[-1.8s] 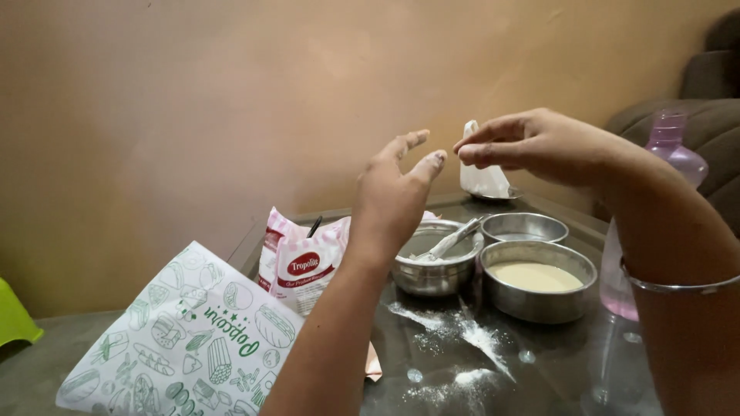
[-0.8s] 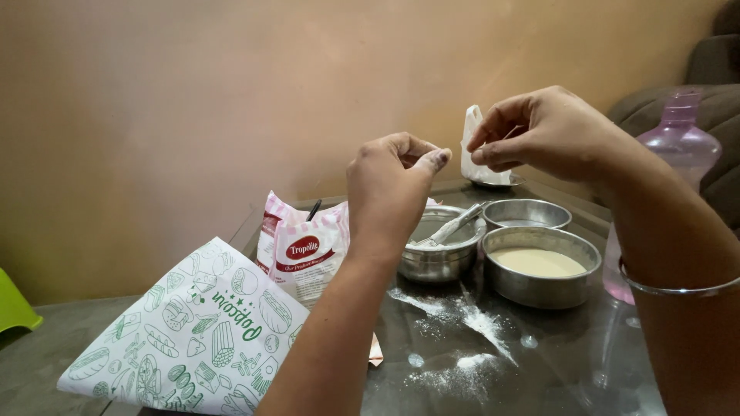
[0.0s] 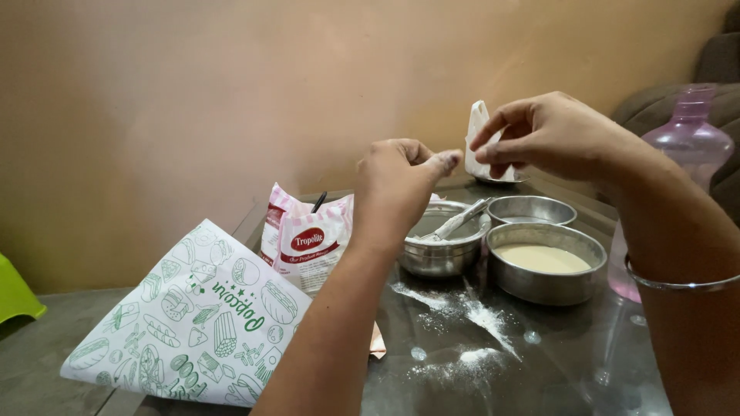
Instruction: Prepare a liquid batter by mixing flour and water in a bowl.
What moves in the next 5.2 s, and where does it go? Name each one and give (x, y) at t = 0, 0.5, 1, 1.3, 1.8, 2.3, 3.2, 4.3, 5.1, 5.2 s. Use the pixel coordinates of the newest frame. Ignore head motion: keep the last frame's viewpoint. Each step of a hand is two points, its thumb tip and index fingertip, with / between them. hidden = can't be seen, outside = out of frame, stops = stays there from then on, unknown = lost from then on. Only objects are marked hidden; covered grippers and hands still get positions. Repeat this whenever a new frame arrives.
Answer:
steel mixing bowl: (443, 242) (443, 242) (427, 249) (433, 245) (448, 248) (448, 248) (448, 248) (437, 245) (445, 250) (439, 261)
open pink Tropolite packet: (306, 240) (306, 240) (306, 240) (306, 240) (302, 240) (308, 216) (354, 224) (348, 227) (353, 238) (355, 245)
left hand: (451, 156)/(439, 168) (440, 202)/(412, 180) (412, 231)/(417, 239) (418, 229)/(410, 237) (389, 211)/(381, 189) (360, 205)/(331, 180) (364, 213)/(307, 200) (359, 240)/(314, 217) (349, 202)/(307, 198) (347, 201)/(325, 198)
right hand: (477, 147)/(484, 155) (460, 237)/(459, 207) (444, 261)/(445, 234) (445, 254)/(454, 243) (397, 311)/(395, 256) (363, 328)/(376, 251) (361, 300)/(397, 252) (469, 260)/(469, 237) (492, 270)/(480, 237) (493, 284)/(479, 253)

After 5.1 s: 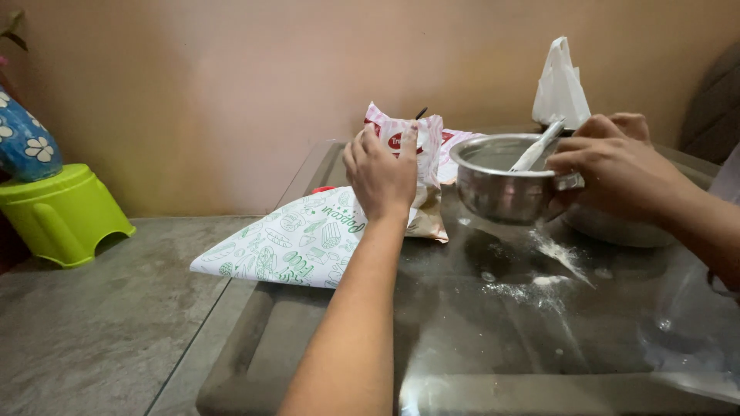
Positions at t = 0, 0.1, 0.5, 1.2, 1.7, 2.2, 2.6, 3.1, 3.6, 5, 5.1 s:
steel mixing bowl: (511, 179) (504, 190) (499, 237) (524, 268) stops
open pink Tropolite packet: (414, 168) (416, 174) (396, 154) stops
left hand: (413, 130)/(370, 127) (411, 128)/(388, 126) (457, 147)/(453, 143) (472, 175)/(468, 176) (467, 192)/(454, 194) (461, 195)/(441, 189) (458, 199)/(436, 190) (457, 199)/(433, 192) (456, 200)/(431, 193) (457, 206)/(430, 202) (455, 207)/(430, 203)
right hand: (554, 206)/(545, 173) (554, 220)/(542, 189) (563, 268)/(543, 240) (592, 282)/(538, 236) (518, 182)/(519, 193) (541, 199)/(553, 199) (541, 214)/(544, 206) (577, 210)/(556, 213) (595, 231)/(581, 226) (540, 246)/(526, 225) (551, 237)/(547, 226)

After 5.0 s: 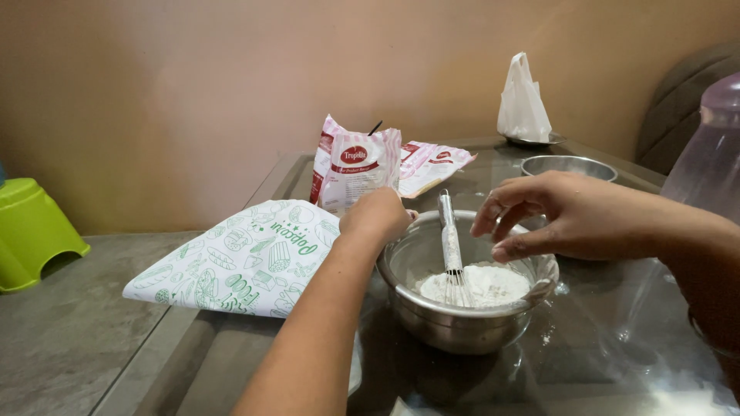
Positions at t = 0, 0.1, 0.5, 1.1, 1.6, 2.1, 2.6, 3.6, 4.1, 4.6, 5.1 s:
steel whisk: (451, 248) (451, 248) (451, 248) (451, 248) (451, 248) (451, 248) (451, 248) (451, 248) (455, 236) (442, 215) (432, 215)
left hand: (416, 217)/(392, 213) (415, 218)/(392, 214) (415, 217)/(391, 213) (418, 216)/(394, 212) (415, 217)/(392, 215) (425, 209)/(402, 226) (422, 206)/(406, 225) (412, 195)/(431, 198) (411, 187)/(421, 198) (410, 188)/(420, 199) (410, 196)/(419, 201)
right hand: (487, 255)/(476, 235) (497, 246)/(495, 235) (506, 263)/(487, 247) (526, 296)/(513, 270) (509, 239)/(494, 240) (477, 249)/(462, 231) (536, 222)/(517, 208) (444, 173)/(433, 165) (458, 160)/(445, 151) (457, 139)/(440, 128) (464, 128)/(446, 126)

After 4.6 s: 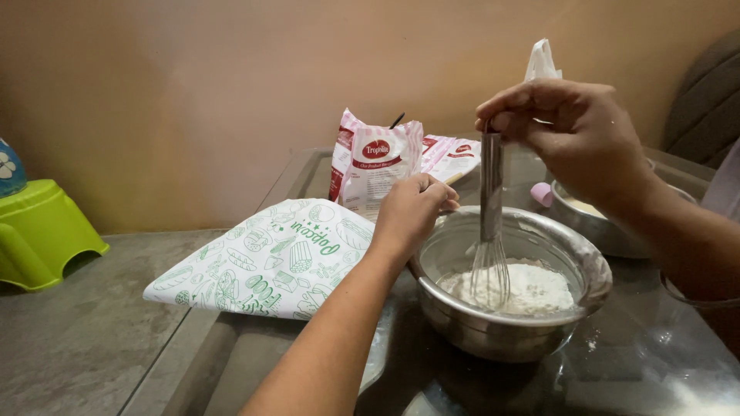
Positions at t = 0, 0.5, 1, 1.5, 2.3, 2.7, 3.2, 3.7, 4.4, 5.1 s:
steel whisk: (490, 220) (479, 220) (493, 198) (484, 210) (502, 202) (485, 226) (496, 205) (524, 224) (493, 254) (493, 254)
left hand: (441, 189)/(450, 200) (441, 197)/(450, 202) (443, 200)/(449, 206) (443, 201)/(450, 205) (429, 195)/(441, 192) (437, 204)/(430, 210) (438, 204)/(429, 211) (439, 204)/(430, 209) (426, 204)/(414, 203) (377, 212)/(361, 206)
right hand: (497, 137)/(479, 126) (506, 126)/(486, 123) (513, 118)/(496, 114) (502, 121)/(492, 112) (518, 133)/(508, 154) (493, 163)/(485, 189) (489, 155)/(497, 178) (507, 152)/(509, 179) (490, 189)/(514, 158) (450, 245)/(442, 194)

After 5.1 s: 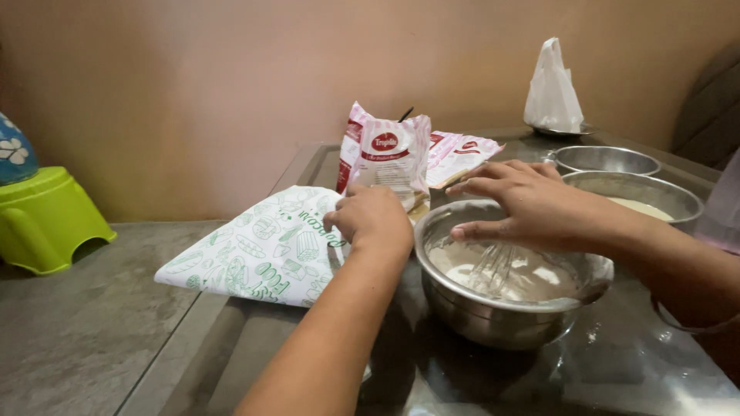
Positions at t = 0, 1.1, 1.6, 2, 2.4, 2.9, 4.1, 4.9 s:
green-printed white paper sheet: (272, 248) (274, 250) (268, 249) (280, 257) (288, 257) (294, 292) stops
left hand: (384, 208)/(367, 201) (386, 212)/(356, 185) (390, 207)/(340, 173) (353, 197)/(344, 203) (366, 213)/(347, 213) (366, 195)/(343, 216) (350, 180)/(343, 187) (345, 144)/(346, 157)
right hand: (456, 242)/(449, 191) (436, 239)/(418, 209) (410, 244)/(393, 213) (402, 228)/(383, 207) (396, 234)/(379, 211) (412, 214)/(392, 196) (380, 189)/(377, 190) (390, 231)/(377, 226)

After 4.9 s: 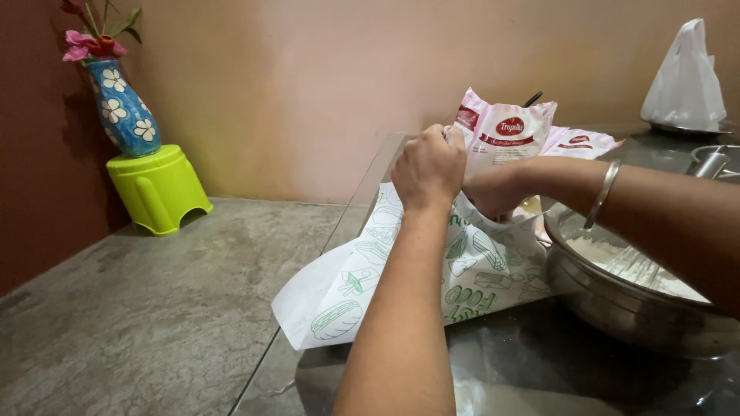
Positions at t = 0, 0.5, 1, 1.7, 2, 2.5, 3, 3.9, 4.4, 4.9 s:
black measuring cup: hidden (559, 131) (659, 163) (669, 153) (691, 146) outside outside outside (715, 142) (711, 142)
left hand: (450, 127)/(445, 141) (490, 121)/(471, 117) (638, 123)/(574, 87) (611, 129)/(618, 122) (623, 124)/(637, 116) outside outside outside (648, 115)/(655, 120) (640, 118)/(647, 119)
right hand: (480, 222)/(464, 217) (572, 121)/(556, 113) (671, 155)/(645, 135) (713, 134)/(677, 130) outside/(710, 116) outside outside outside outside outside

